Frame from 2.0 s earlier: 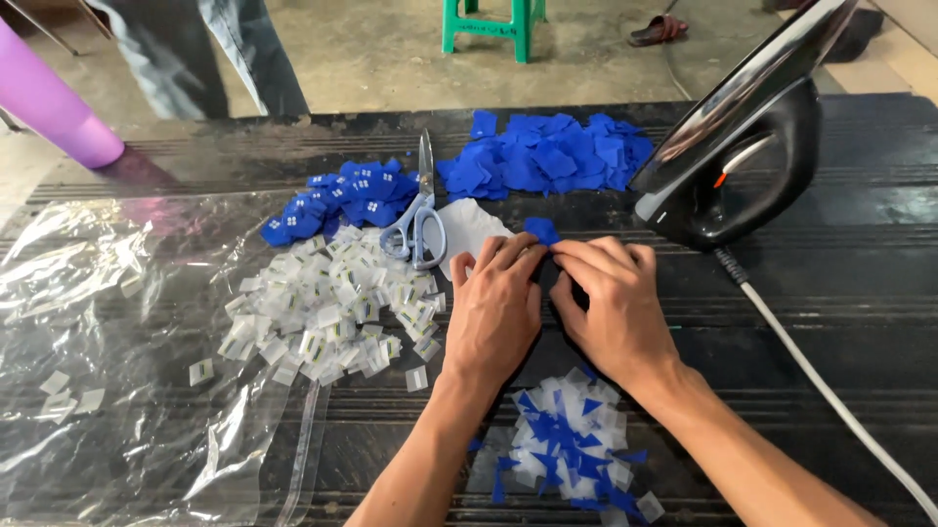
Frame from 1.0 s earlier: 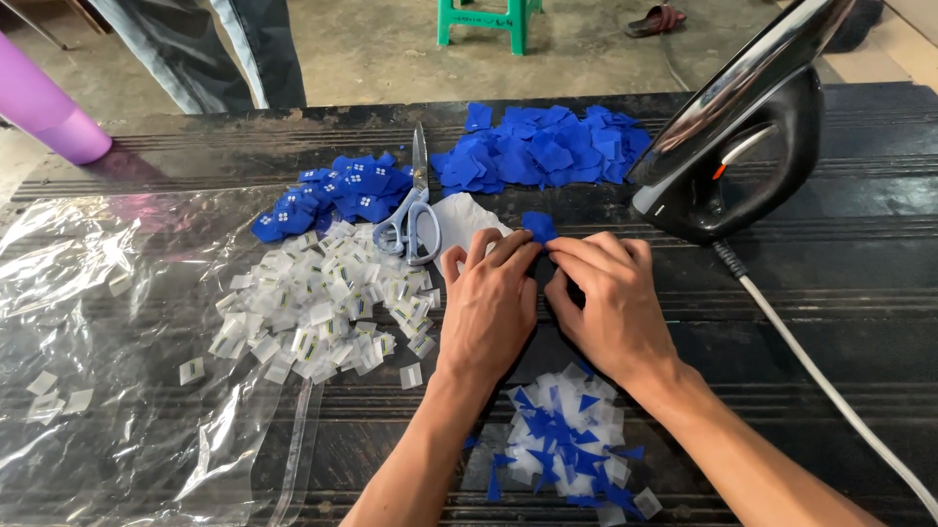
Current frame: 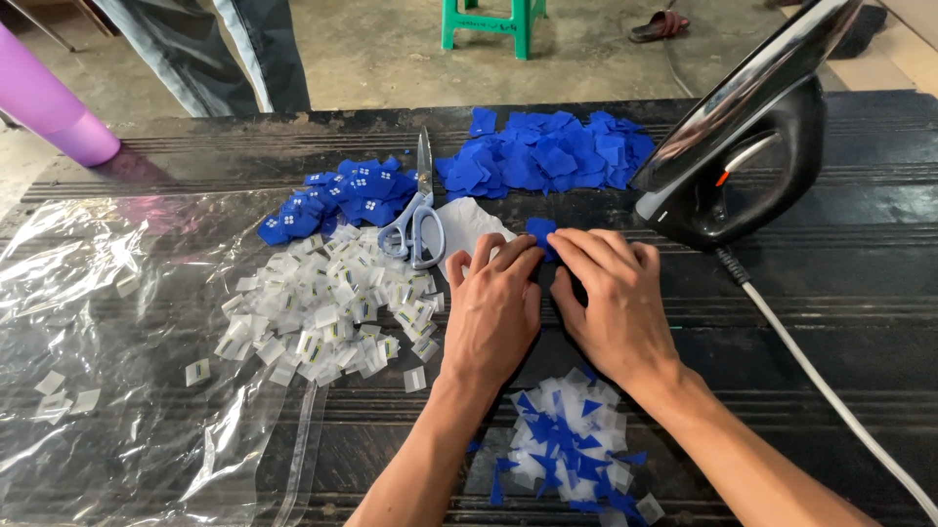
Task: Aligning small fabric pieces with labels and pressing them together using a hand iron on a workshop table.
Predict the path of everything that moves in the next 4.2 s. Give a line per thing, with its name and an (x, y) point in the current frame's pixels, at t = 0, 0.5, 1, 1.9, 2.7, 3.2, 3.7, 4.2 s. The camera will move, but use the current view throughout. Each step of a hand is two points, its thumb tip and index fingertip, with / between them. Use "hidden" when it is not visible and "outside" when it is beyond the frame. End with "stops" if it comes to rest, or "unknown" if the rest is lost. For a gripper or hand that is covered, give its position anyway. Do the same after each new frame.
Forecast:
small blue fabric piece: (541, 236) (546, 234) (549, 237) (552, 244) (557, 271) stops
left hand: (522, 287)/(542, 260) (527, 287)/(545, 262) (525, 286)/(545, 264) (529, 287)/(548, 270) (540, 288)/(549, 298) (540, 288)/(552, 299) (538, 281)/(550, 289) (372, 275)/(379, 253)
right hand: (562, 271)/(549, 243) (562, 273)/(550, 256) (559, 274)/(549, 256) (568, 270)/(558, 256) stops

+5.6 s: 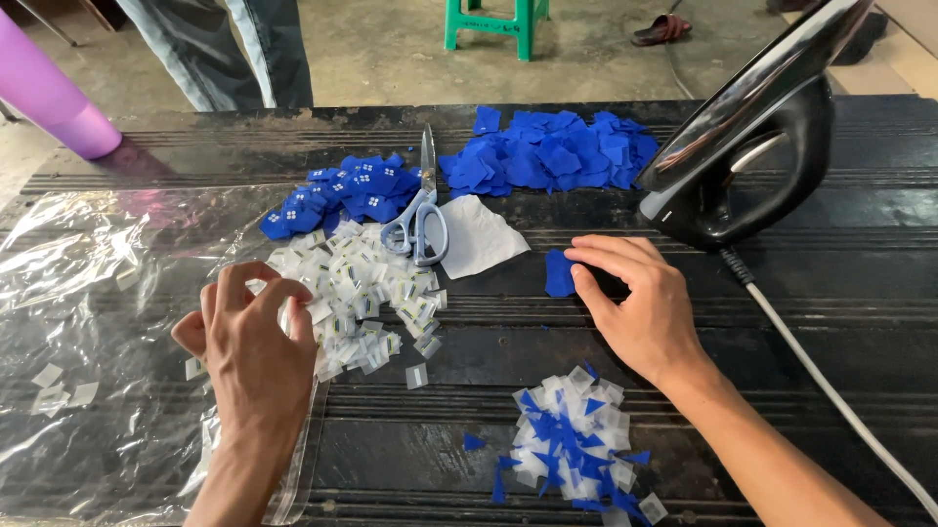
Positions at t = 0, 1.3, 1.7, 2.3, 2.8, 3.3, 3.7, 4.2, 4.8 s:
small translucent label: hidden hidden (382, 275) (550, 260) (558, 267) (559, 262) (557, 262) (339, 266) hidden
left hand: (302, 307)/(303, 296) (368, 295)/(376, 302) (377, 274)/(385, 292) (548, 268)/(546, 262) (548, 268)/(554, 254) (545, 269)/(556, 236) (546, 264)/(556, 252) (350, 259)/(359, 262) (357, 286)/(342, 258)

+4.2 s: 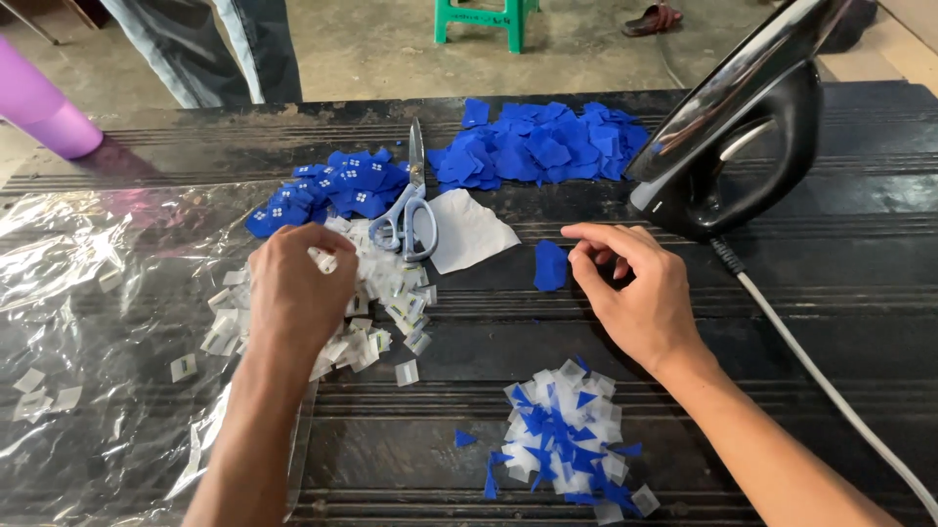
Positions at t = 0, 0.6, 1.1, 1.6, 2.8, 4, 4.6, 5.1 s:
small translucent label: hidden hidden hidden hidden (323, 247) (504, 239) (557, 256) (555, 262)
left hand: (336, 256)/(345, 259) (345, 283)/(328, 255) (341, 265)/(309, 234) (415, 239)/(415, 215) (318, 245)/(313, 236) (500, 241)/(503, 221) (548, 254)/(536, 228) (544, 256)/(536, 239)
right hand: (575, 254)/(565, 235) (575, 257)/(562, 241) (575, 257)/(564, 243) (571, 255)/(561, 242) (573, 258)/(557, 246) (553, 261)/(560, 253) (556, 267)/(564, 247) (555, 271)/(559, 254)

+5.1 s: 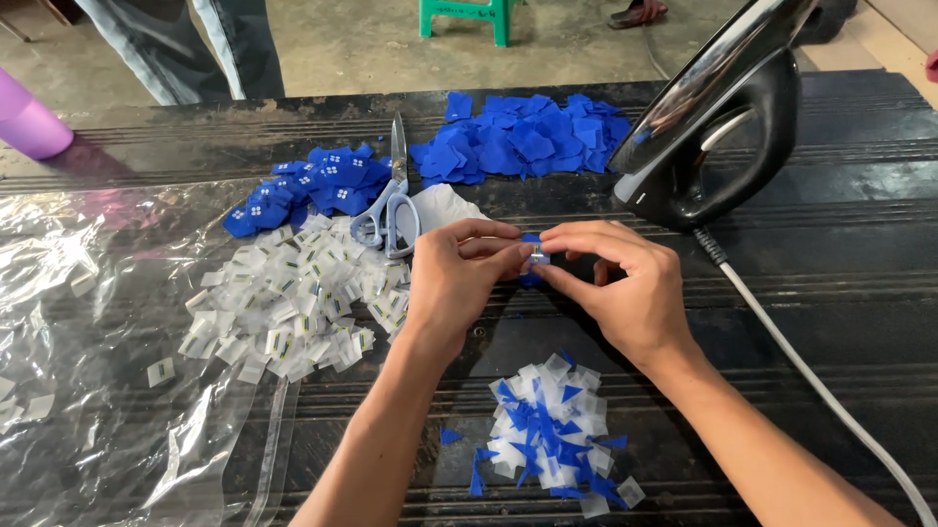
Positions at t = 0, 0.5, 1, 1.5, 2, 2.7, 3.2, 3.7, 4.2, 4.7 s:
small translucent label: (538, 256) (556, 238) (532, 258) stops
left hand: (527, 250)/(519, 234) (519, 248)/(523, 232) (526, 277)/(520, 246) stops
right hand: (538, 266)/(541, 248) (554, 252)/(557, 236) (536, 268)/(535, 250) (535, 267)/(534, 244) stops

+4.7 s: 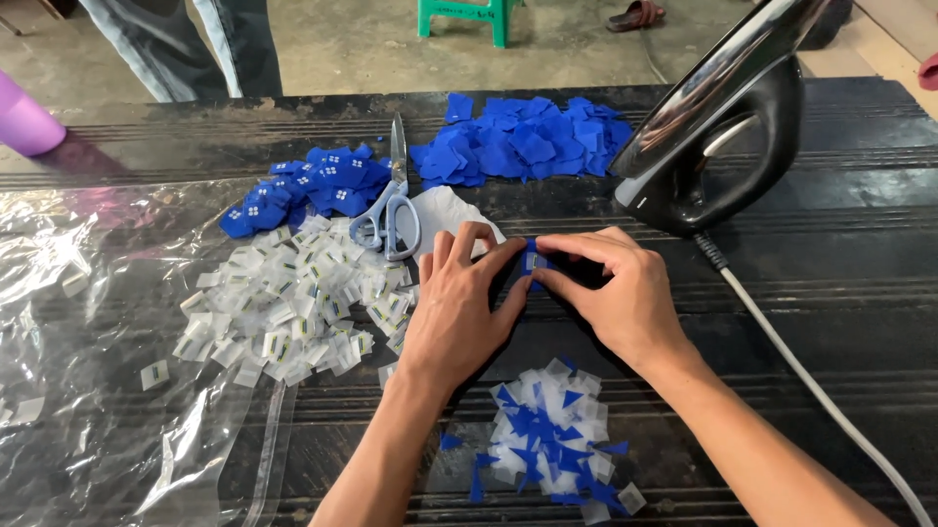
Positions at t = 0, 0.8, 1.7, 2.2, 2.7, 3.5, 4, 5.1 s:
white paper sheet: (447, 217) (447, 217) (447, 217) (447, 217) (447, 217) (449, 220) (537, 243) (556, 269)
left hand: (528, 282)/(521, 248) (527, 281)/(520, 247) (528, 282)/(521, 246) (529, 282)/(520, 247) (528, 281)/(519, 248) (448, 253)/(455, 248) (513, 270)/(534, 259) (564, 305)/(551, 294)
right hand: (538, 273)/(535, 243) (538, 272)/(536, 244) (539, 272)/(537, 241) (539, 274)/(538, 237) (539, 276)/(538, 239) (566, 242)/(563, 223) (571, 232)/(567, 216) (558, 253)/(564, 241)

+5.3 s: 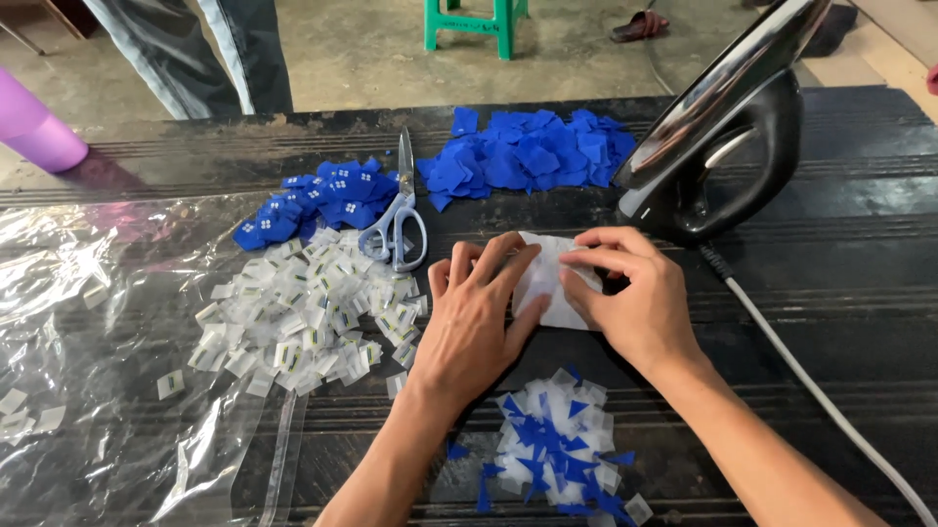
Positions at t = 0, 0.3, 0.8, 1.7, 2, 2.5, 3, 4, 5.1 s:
black and chrome clothes iron: (721, 139) (721, 139) (721, 139) (721, 139) (721, 139) (721, 139) (721, 139) (742, 140) (693, 267)
right hand: (555, 274)/(562, 258) (554, 272)/(559, 259) (553, 272)/(558, 257) (552, 272)/(558, 261) (551, 272)/(557, 261) (552, 273)/(558, 261) (727, 178)/(777, 197) (773, 110)/(796, 119) (617, 245)/(670, 244)

